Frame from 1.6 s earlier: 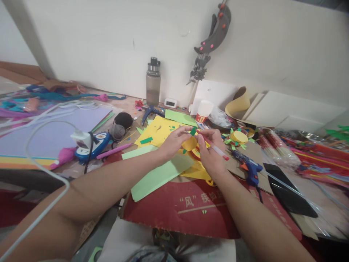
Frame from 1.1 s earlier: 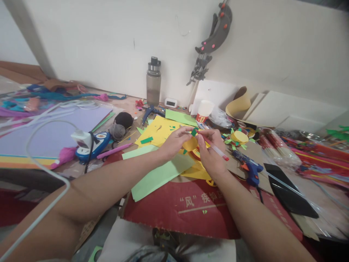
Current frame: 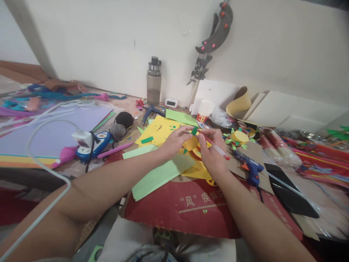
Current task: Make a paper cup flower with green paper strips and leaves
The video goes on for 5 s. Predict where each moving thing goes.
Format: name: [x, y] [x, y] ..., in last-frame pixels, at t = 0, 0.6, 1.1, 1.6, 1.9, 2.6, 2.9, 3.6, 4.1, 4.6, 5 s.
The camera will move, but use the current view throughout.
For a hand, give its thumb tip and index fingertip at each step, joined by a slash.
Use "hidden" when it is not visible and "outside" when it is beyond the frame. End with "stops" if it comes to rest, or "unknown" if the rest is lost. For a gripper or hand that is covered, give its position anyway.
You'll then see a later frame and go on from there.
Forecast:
yellow paper cup with green strips: [190, 142] [190, 142] [189, 140] [186, 135] [187, 134] [177, 124] [175, 125] [175, 126] [175, 127] [169, 111] [149, 94]
red pen: [220, 151] [220, 150] [220, 150] [216, 148] [218, 147] [198, 146] [194, 150] [178, 159] stops
left hand: [194, 135]/[197, 131] [194, 135]/[197, 131] [193, 134]/[193, 129] [188, 135]/[188, 128] [190, 133]/[189, 128] [181, 127]/[179, 121] [176, 120]/[179, 122] [175, 122]/[173, 122] [180, 122]/[178, 123] [170, 109]/[169, 106] [145, 87]/[150, 90]
right hand: [201, 134]/[201, 134] [201, 135]/[202, 133] [201, 135]/[202, 133] [201, 134]/[199, 131] [201, 133]/[200, 131] [192, 141]/[189, 135] [186, 147]/[181, 139] [186, 149]/[175, 144] [194, 138]/[187, 138] [210, 132]/[204, 129] [184, 150]/[183, 136]

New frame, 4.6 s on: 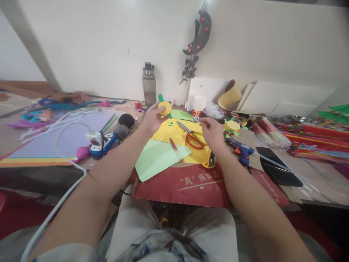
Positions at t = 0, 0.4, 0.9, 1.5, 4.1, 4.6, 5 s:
yellow paper cup with green strips: [165, 108] [146, 96] [149, 103] [157, 107] [169, 131] stops
left hand: [165, 107]/[164, 105] [142, 90]/[146, 92] [147, 96]/[149, 98] [157, 100]/[157, 104] unknown
right hand: [203, 123]/[198, 121] [182, 142]/[180, 130] [180, 143]/[178, 135] [182, 139]/[180, 136] [182, 139]/[179, 140] stops

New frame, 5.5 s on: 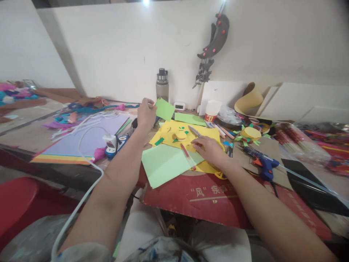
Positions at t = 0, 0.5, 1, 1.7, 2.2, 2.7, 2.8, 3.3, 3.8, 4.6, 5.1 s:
bright green paper piece: [165, 110] [198, 135] [201, 133] [200, 138] [202, 139] [203, 143] [201, 143] [200, 139] [194, 130] [185, 124] [184, 121]
red-handled scissors: [197, 135] [197, 135] [197, 135] [197, 135] [197, 135] [197, 135] [197, 135] [197, 135] [197, 135] [203, 141] [206, 134]
left hand: [155, 108]/[154, 104] [191, 131]/[192, 117] [199, 132]/[193, 129] [200, 134]/[195, 133] [202, 135]/[195, 134] unknown
right hand: [194, 145]/[191, 145] [204, 130]/[202, 125] [206, 128]/[206, 131] [203, 131]/[203, 129] [206, 130]/[206, 131] [207, 129]/[207, 131] [208, 128]/[207, 131] [207, 129]/[208, 132] [223, 119]/[221, 124] [205, 146]/[208, 138] [208, 141]/[212, 131]

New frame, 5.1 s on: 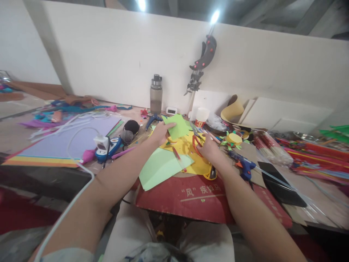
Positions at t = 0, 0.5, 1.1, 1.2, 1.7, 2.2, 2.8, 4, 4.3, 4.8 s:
bright green paper piece: [177, 126] [170, 119] [171, 120] [172, 120] [172, 120] [172, 120] [172, 120] [172, 120] [173, 121] [175, 122]
left hand: [178, 124]/[177, 121] [168, 116]/[169, 113] [171, 117]/[171, 114] [172, 118]/[173, 114] [172, 117]/[173, 114] [173, 118]/[173, 114] [173, 118]/[173, 114] [172, 117]/[172, 115] [174, 119]/[174, 116] [176, 119]/[176, 116]

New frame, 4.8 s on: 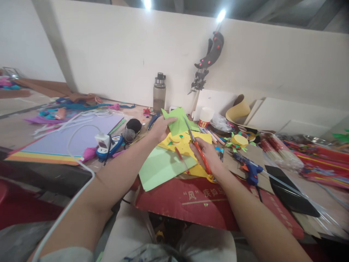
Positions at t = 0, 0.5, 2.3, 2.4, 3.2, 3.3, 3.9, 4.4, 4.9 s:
bright green paper piece: [178, 121] [178, 122] [181, 129] [181, 129] [174, 120] stops
left hand: [179, 118]/[179, 115] [178, 117]/[178, 116] [184, 122]/[185, 120] [185, 123]/[185, 120] [174, 114]/[173, 112] [174, 114]/[172, 113] [177, 115]/[175, 115] stops

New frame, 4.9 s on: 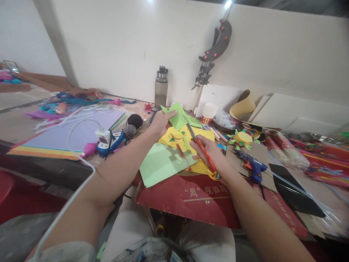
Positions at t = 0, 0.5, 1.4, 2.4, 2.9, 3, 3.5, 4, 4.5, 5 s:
bright green paper piece: [177, 116] [178, 117] [183, 119] [183, 121] [183, 121] [183, 122] [183, 123] [184, 124] [185, 126] [183, 119]
left hand: [180, 110]/[178, 109] [182, 112]/[180, 110] [183, 112]/[183, 113] [187, 115]/[187, 113] [187, 114]/[187, 113] [186, 114]/[186, 113] [188, 117]/[188, 115] [188, 117]/[187, 115] [191, 122]/[191, 119] [186, 117]/[180, 118]
right hand: [187, 145]/[192, 145] [188, 143]/[194, 148] [196, 152]/[195, 149] [191, 147]/[192, 144] [192, 144]/[193, 147] [192, 144]/[193, 146] [190, 146]/[194, 146] [191, 144]/[195, 147] [191, 144]/[197, 146] [192, 141]/[197, 145]

